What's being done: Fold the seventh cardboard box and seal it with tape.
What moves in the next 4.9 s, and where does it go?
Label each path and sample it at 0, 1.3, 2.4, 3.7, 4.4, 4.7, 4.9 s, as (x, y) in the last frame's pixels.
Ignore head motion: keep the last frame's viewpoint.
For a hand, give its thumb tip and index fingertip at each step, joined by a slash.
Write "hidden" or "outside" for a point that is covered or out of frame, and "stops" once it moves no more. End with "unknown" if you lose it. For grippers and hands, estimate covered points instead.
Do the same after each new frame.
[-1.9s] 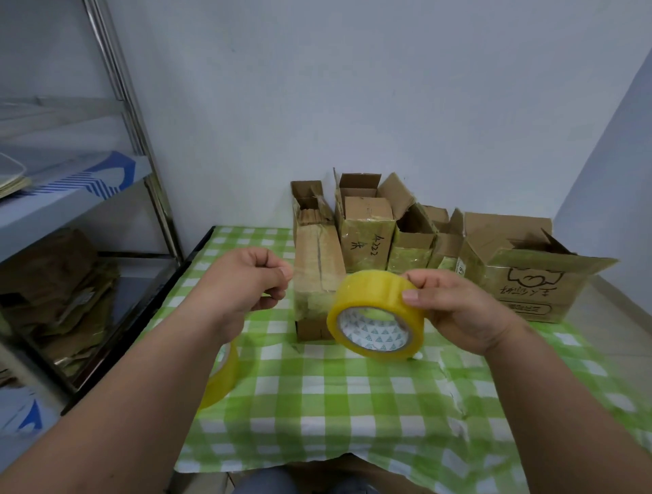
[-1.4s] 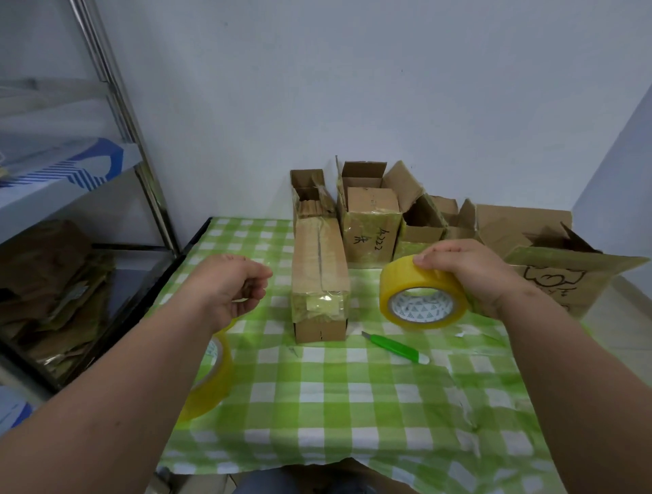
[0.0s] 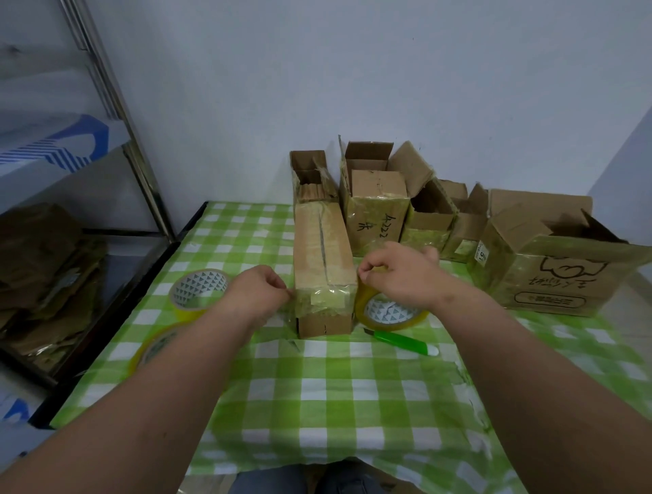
yellow packing tape roll: (391, 304) (367, 298) (376, 306) (373, 309) (375, 301) (338, 315) (316, 345)
long closed cardboard box with shipping label: (325, 267) (324, 267) (322, 272) (325, 270) (313, 265) (297, 271) (298, 284)
left hand: (290, 290)/(284, 289) (326, 289)/(301, 264) (298, 294)/(290, 300) (299, 285)/(306, 261) (279, 276)/(280, 251) (244, 272)/(254, 247) (236, 273)/(238, 252)
right hand: (362, 267)/(361, 282) (334, 292)/(358, 285) (349, 285)/(357, 284) (353, 278)/(346, 267) (355, 293)/(371, 250) (316, 318)/(339, 261) (295, 351)/(314, 285)

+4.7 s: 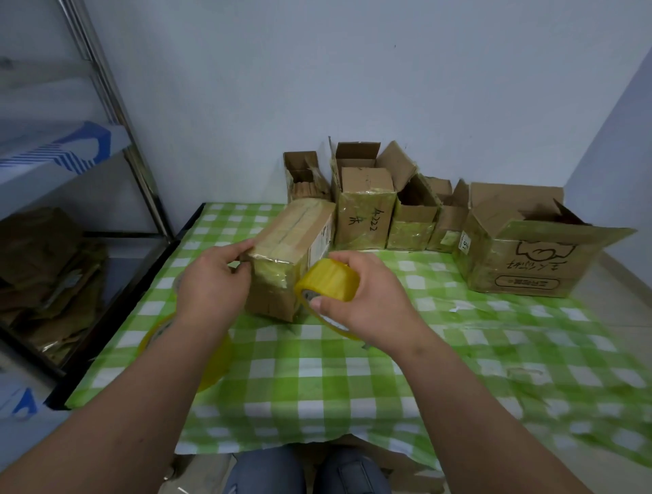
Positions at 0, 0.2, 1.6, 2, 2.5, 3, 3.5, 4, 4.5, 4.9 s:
yellow packing tape roll: (330, 295) (310, 319) (309, 349) (316, 354) stops
long closed cardboard box with shipping label: (291, 255) (286, 269) (342, 270) (333, 269) (324, 260) stops
green utility knife: (389, 323) (389, 323) (389, 323) (389, 323) (389, 323) (381, 324) (326, 282) (304, 287) (292, 287) (301, 285)
left hand: (243, 261)/(252, 238) (236, 259)/(237, 242) (274, 263)/(279, 254) (282, 271)/(265, 234) (296, 294)/(283, 280) (291, 303)/(283, 275) (292, 302)/(283, 271) stops
right hand: (310, 297)/(330, 247) (291, 324)/(307, 267) (310, 338)/(316, 356) (322, 350)/(324, 365) (348, 339)/(339, 343) (390, 326)/(377, 311) (334, 280)/(323, 278) (312, 280)/(303, 283) (300, 278)/(293, 284) (313, 276)/(306, 284)

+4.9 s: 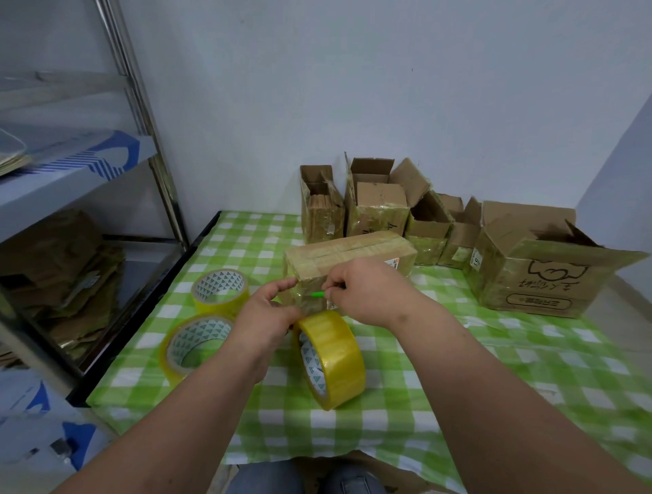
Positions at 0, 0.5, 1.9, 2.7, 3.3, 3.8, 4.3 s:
long closed cardboard box with shipping label: (349, 260) (349, 260) (349, 260) (349, 260) (349, 260) (381, 278) (377, 276)
left hand: (310, 310)/(299, 278) (306, 311)/(300, 279) (306, 314)/(297, 278) (315, 319)/(304, 284) (315, 318)/(301, 283) (318, 277)/(311, 248) (321, 294)/(318, 264)
right hand: (330, 286)/(322, 294) (333, 285)/(328, 295) (360, 294)/(360, 306) (335, 306)/(333, 315) (317, 318)/(316, 321) (319, 316)/(324, 317) (339, 316)/(342, 315)

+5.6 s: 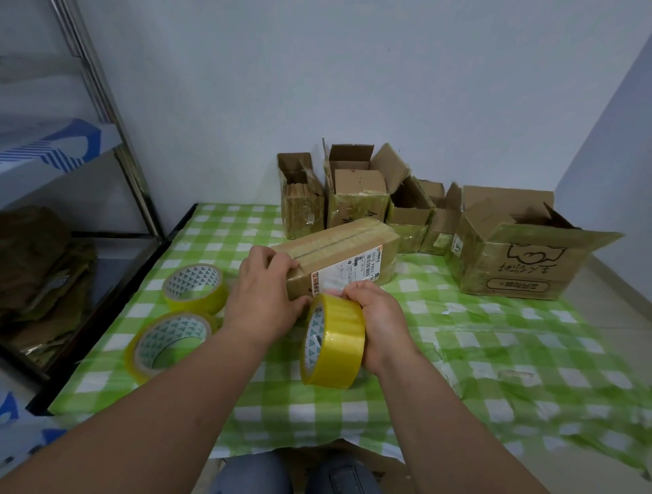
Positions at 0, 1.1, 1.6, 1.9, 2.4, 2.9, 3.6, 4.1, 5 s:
yellow packing tape roll: (333, 341) (343, 334) (389, 303) (390, 301) (383, 349) (382, 335) (366, 359) (359, 378) (340, 340)
long closed cardboard box with shipping label: (334, 263) (335, 263) (329, 264) (325, 265) (304, 279) (294, 277) (290, 287) stops
left hand: (309, 297)/(292, 260) (287, 284)/(284, 251) (262, 272)/(269, 250) (255, 268)/(257, 240) (259, 254)/(237, 229) (334, 291)/(308, 252) (315, 265)/(317, 257) (339, 311)/(327, 309) (267, 301)/(264, 312)
right hand: (338, 295)/(344, 297) (348, 288)/(349, 290) (403, 262)/(409, 261) (397, 256)/(405, 260) (376, 290)/(381, 291) (381, 276)/(387, 279) (348, 290)/(351, 295) (340, 305)/(344, 311) (377, 346)/(355, 335)

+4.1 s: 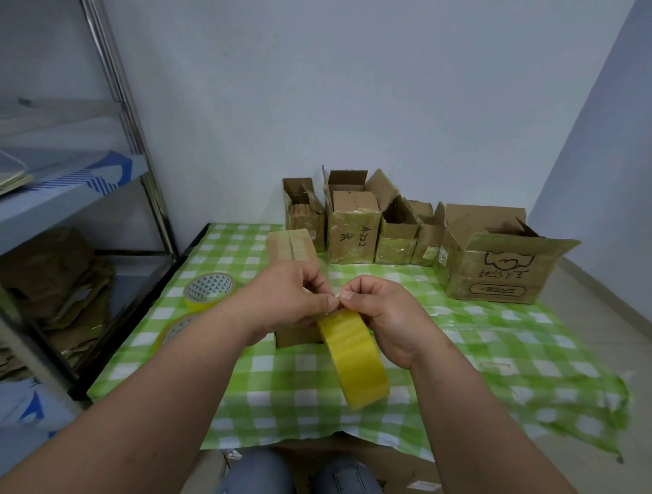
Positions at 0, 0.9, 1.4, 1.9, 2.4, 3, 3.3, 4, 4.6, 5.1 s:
yellow packing tape roll: (354, 356) (337, 323) (355, 303) (385, 290) (385, 294) (379, 309) (375, 312) (374, 313) stops
long closed cardboard box with shipping label: (293, 270) (293, 270) (293, 270) (293, 270) (293, 270) (293, 270) (293, 270) (306, 274) stops
left hand: (336, 301)/(326, 301) (277, 296)/(274, 305) (246, 277)/(245, 283) (235, 278)/(233, 285) (244, 297)/(237, 303) (266, 307)/(253, 321) (272, 306)/(260, 321) (278, 306)/(285, 294) (291, 316)/(293, 286) (275, 312)/(291, 280)
right hand: (337, 298)/(340, 301) (366, 324)/(350, 322) (369, 283)/(369, 287) (376, 260)/(378, 258) (365, 263)/(375, 264) (348, 278)/(366, 279) (330, 286)/(360, 281) (341, 297)/(340, 299) (329, 301)/(341, 295) (336, 300)/(341, 297)

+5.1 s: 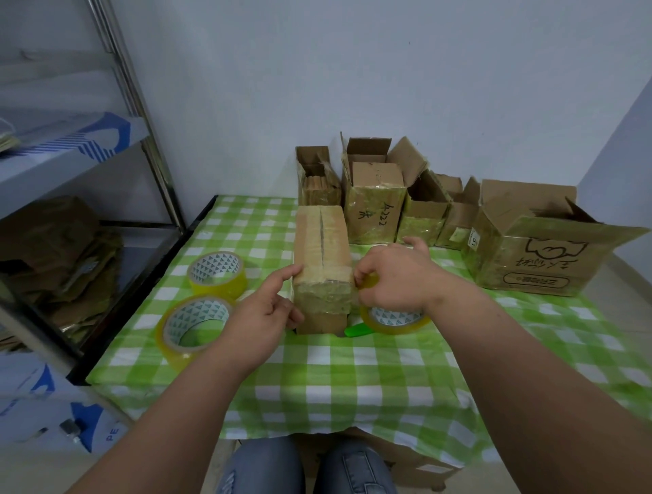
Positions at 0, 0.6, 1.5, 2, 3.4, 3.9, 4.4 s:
yellow packing tape roll: (393, 308) (394, 309) (388, 312) (387, 318) (363, 292) (281, 322) (291, 316)
long closed cardboard box with shipping label: (322, 269) (323, 269) (321, 268) (322, 268) (310, 255) (300, 252) (338, 260)
left hand: (286, 299)/(304, 265) (302, 299)/(306, 272) (308, 283)/(304, 271) (316, 284)/(302, 270) (272, 261)/(264, 234) (274, 266)/(236, 234) (287, 256)/(268, 238)
right hand: (354, 288)/(360, 285) (344, 290)/(366, 288) (334, 282)/(368, 292) (333, 283)/(368, 292) (336, 291)/(353, 247) (277, 332)/(276, 273) (293, 315)/(300, 285)

